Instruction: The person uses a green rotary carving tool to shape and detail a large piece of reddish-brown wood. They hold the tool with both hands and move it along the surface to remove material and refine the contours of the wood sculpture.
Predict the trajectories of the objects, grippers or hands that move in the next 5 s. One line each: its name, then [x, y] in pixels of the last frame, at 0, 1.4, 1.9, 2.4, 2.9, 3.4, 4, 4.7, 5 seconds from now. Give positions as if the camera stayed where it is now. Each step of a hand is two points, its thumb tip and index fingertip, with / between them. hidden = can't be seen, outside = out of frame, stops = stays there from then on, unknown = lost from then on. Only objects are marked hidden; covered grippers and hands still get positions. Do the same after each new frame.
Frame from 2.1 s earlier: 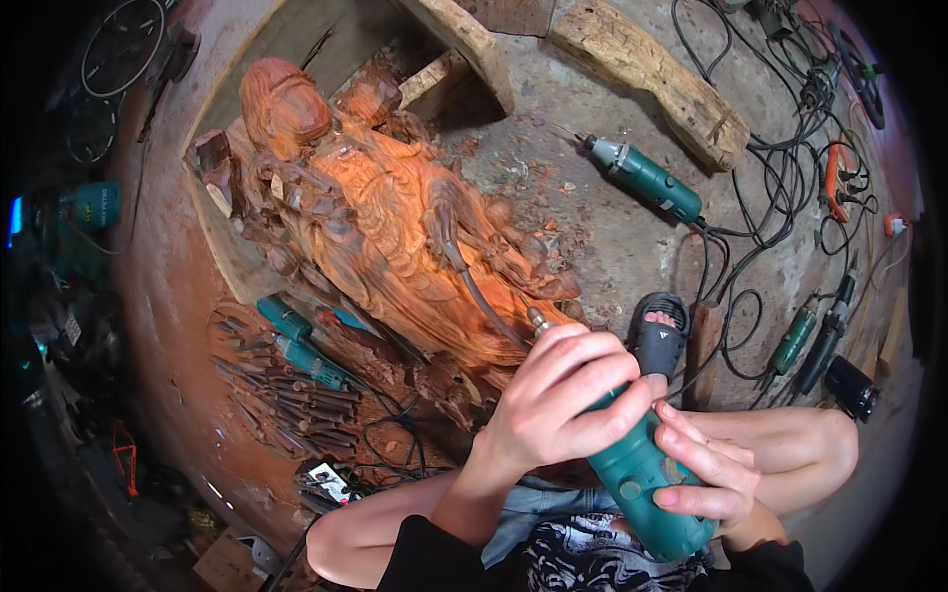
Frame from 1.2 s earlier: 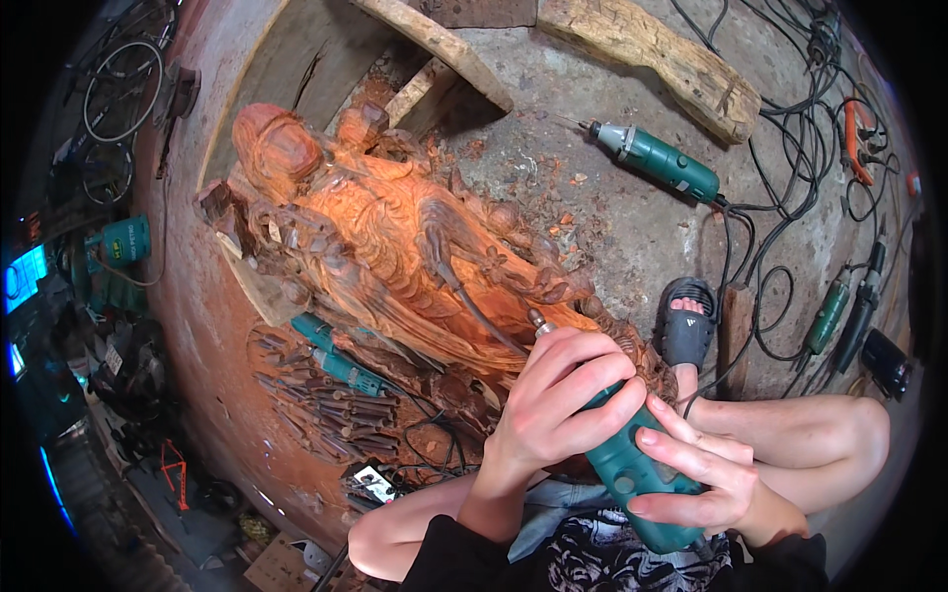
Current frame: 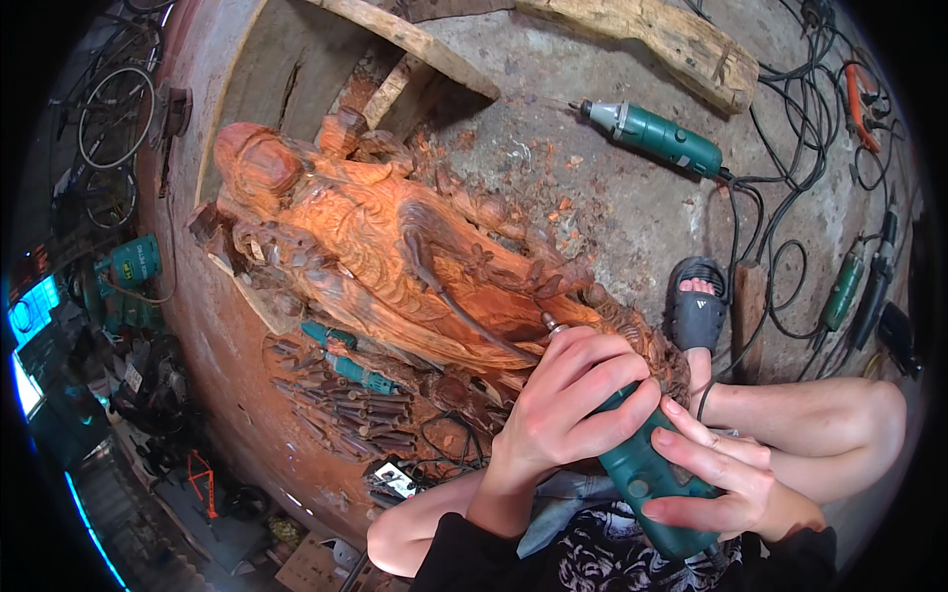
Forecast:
green rotary carving tool: [634, 440] [651, 415] [661, 408] [668, 397] [681, 399] [718, 463] [782, 428] [756, 416] [747, 416]
left hand: [645, 410]/[656, 385] [648, 364]/[666, 363] [650, 385]/[667, 350] [655, 381]/[672, 346] [673, 378]/[685, 344] [717, 448]/[744, 425] [606, 442]/[515, 460] [440, 396]/[460, 351] [447, 410]/[430, 394]
right hand: [655, 511]/[640, 521] [672, 509]/[688, 462] [674, 489]/[700, 439] [691, 484]/[714, 422] [699, 489]/[729, 413] [758, 536]/[766, 469] [753, 512]/[764, 430] [728, 500]/[743, 417] [728, 506]/[739, 410]

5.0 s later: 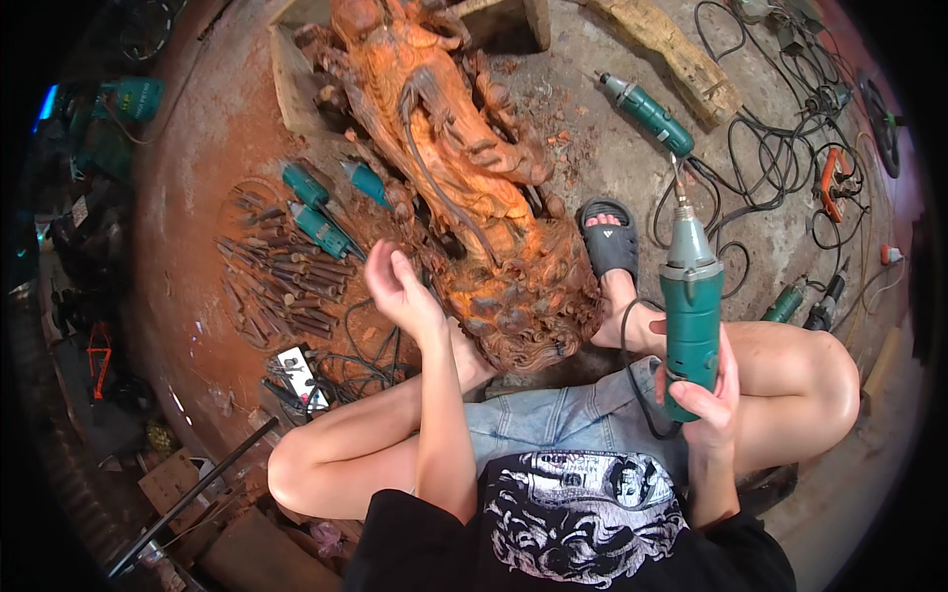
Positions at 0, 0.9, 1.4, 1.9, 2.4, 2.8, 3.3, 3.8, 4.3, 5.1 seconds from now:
green rotary carving tool: [692, 296] [616, 298] [597, 266] [594, 262] [594, 262] [595, 258] [593, 257] [623, 259] [603, 244] [607, 243]
left hand: [397, 255]/[385, 241] [612, 286]/[630, 271] [597, 255]/[610, 233] [591, 256]/[605, 230] [590, 254]/[605, 230] [590, 249]/[606, 230] [586, 246]/[605, 225] [619, 248]/[634, 224] [602, 237]/[616, 209] [603, 239]/[617, 212]
right hand: [676, 390]/[681, 306] [648, 432]/[659, 284] [613, 322]/[628, 253] [607, 316]/[621, 248] [606, 315]/[623, 244] [609, 313]/[625, 245] [605, 308]/[622, 238] [645, 315]/[656, 241] [628, 302]/[636, 226] [627, 300]/[640, 225]

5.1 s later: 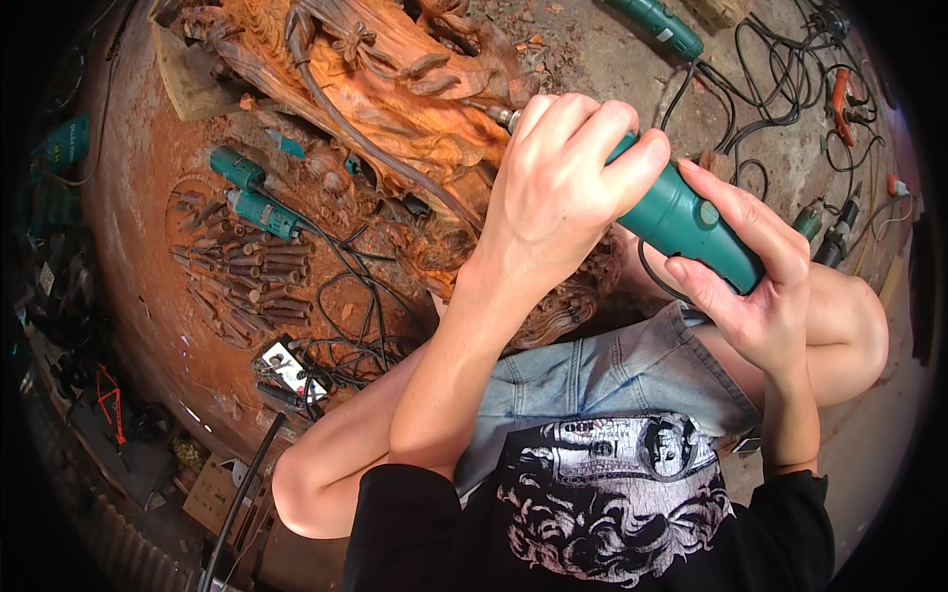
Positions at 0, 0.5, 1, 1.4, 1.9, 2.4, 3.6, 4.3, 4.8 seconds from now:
green rotary carving tool: [638, 188] [641, 185] [641, 186] [639, 183] [631, 178] [635, 182] [698, 262] [680, 224] [675, 221]
left hand: [627, 179]/[649, 144] [627, 177]/[651, 146] [621, 172]/[650, 143] [616, 168]/[648, 145] [598, 165]/[639, 141] [605, 171]/[644, 144] [687, 233]/[711, 190] [671, 196]/[682, 141] [671, 187]/[680, 139]
right hand: [671, 268]/[686, 165] [674, 261]/[688, 167] [676, 260]/[686, 165] [676, 262]/[686, 161] [669, 249]/[675, 157] [671, 262]/[681, 162] [769, 398]/[774, 316] [729, 415]/[775, 298] [722, 416]/[773, 284]

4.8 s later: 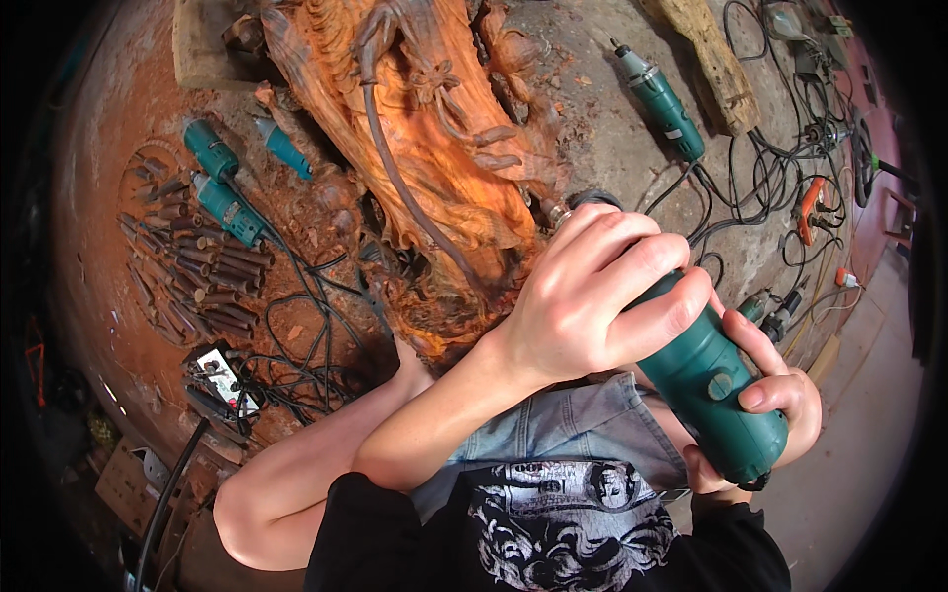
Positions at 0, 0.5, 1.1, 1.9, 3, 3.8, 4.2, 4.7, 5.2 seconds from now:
green rotary carving tool: [671, 334] [676, 340] [630, 305] [624, 295] [627, 292] [614, 284] [616, 295] stops
left hand: [673, 305]/[700, 278] [681, 317]/[703, 298] [624, 287]/[634, 280] [609, 274]/[644, 260] [616, 274]/[640, 262] [594, 261]/[629, 250] [598, 277]/[636, 263] stops
right hand: [675, 480]/[740, 398] [752, 353]/[763, 290] [628, 359]/[669, 293] [626, 346]/[666, 281] [623, 341]/[662, 277] [616, 338]/[650, 270] [620, 347]/[655, 282] stops

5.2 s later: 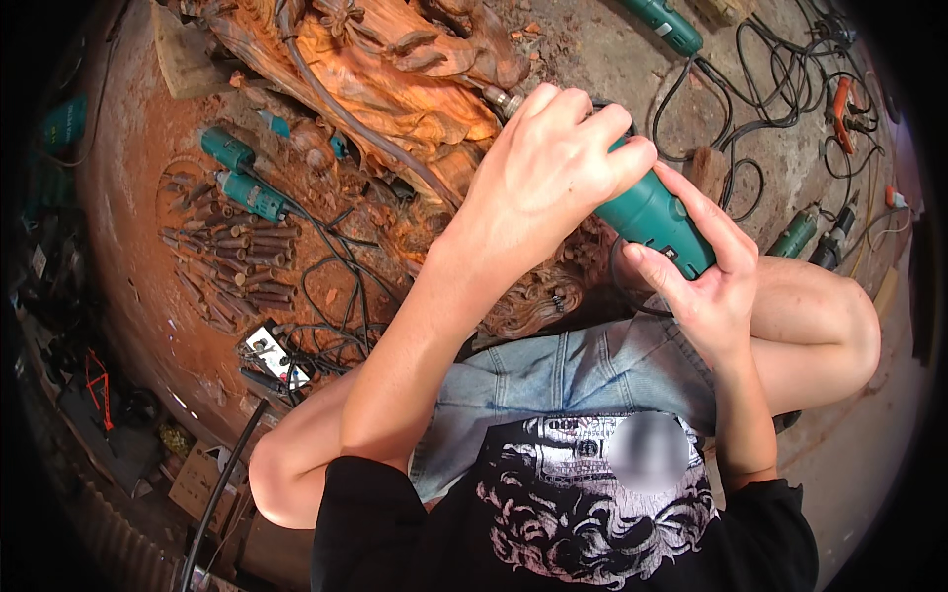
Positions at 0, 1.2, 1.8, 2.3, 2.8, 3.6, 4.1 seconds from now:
green rotary carving tool: [616, 188] [704, 167] [702, 120] [695, 119] [694, 108] [714, 180] [668, 174]
left hand: [597, 172]/[632, 149] [698, 133]/[698, 87] [672, 86]/[672, 42] [669, 80]/[663, 38] [662, 69]/[653, 25] [707, 150]/[721, 117] [665, 138]/[667, 106]
right hand: [630, 250]/[655, 164] [788, 343]/[836, 175] [799, 256]/[830, 98] [802, 263]/[831, 89] [811, 279]/[835, 68] [804, 348]/[833, 199] [758, 308]/[791, 191]

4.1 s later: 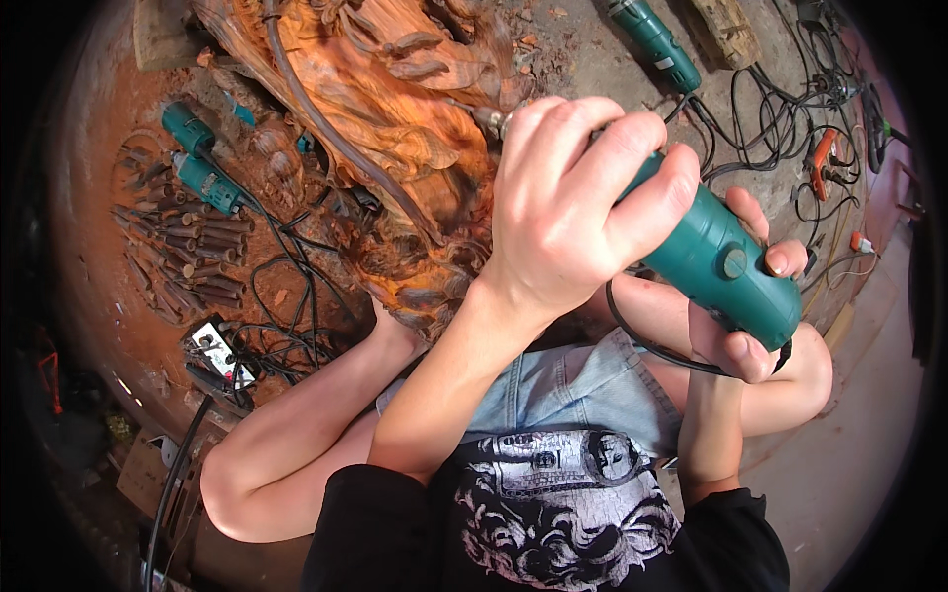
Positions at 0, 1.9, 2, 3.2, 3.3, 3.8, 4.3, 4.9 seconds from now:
green rotary carving tool: [661, 229] [683, 205] [682, 204] [683, 185] [683, 187] [684, 206] [626, 214] [615, 207]
left hand: [662, 191]/[676, 164] [674, 177]/[701, 141] [674, 177]/[700, 140] [670, 155]/[692, 122] [672, 157]/[691, 124] [676, 180]/[694, 161] [595, 195]/[639, 181] [576, 180]/[632, 165]
right hand: [726, 364]/[776, 263] [768, 364]/[804, 234] [769, 365]/[805, 234] [753, 315]/[778, 194] [765, 327]/[785, 197] [766, 340]/[779, 214] [639, 298]/[671, 200] [637, 285]/[662, 188]

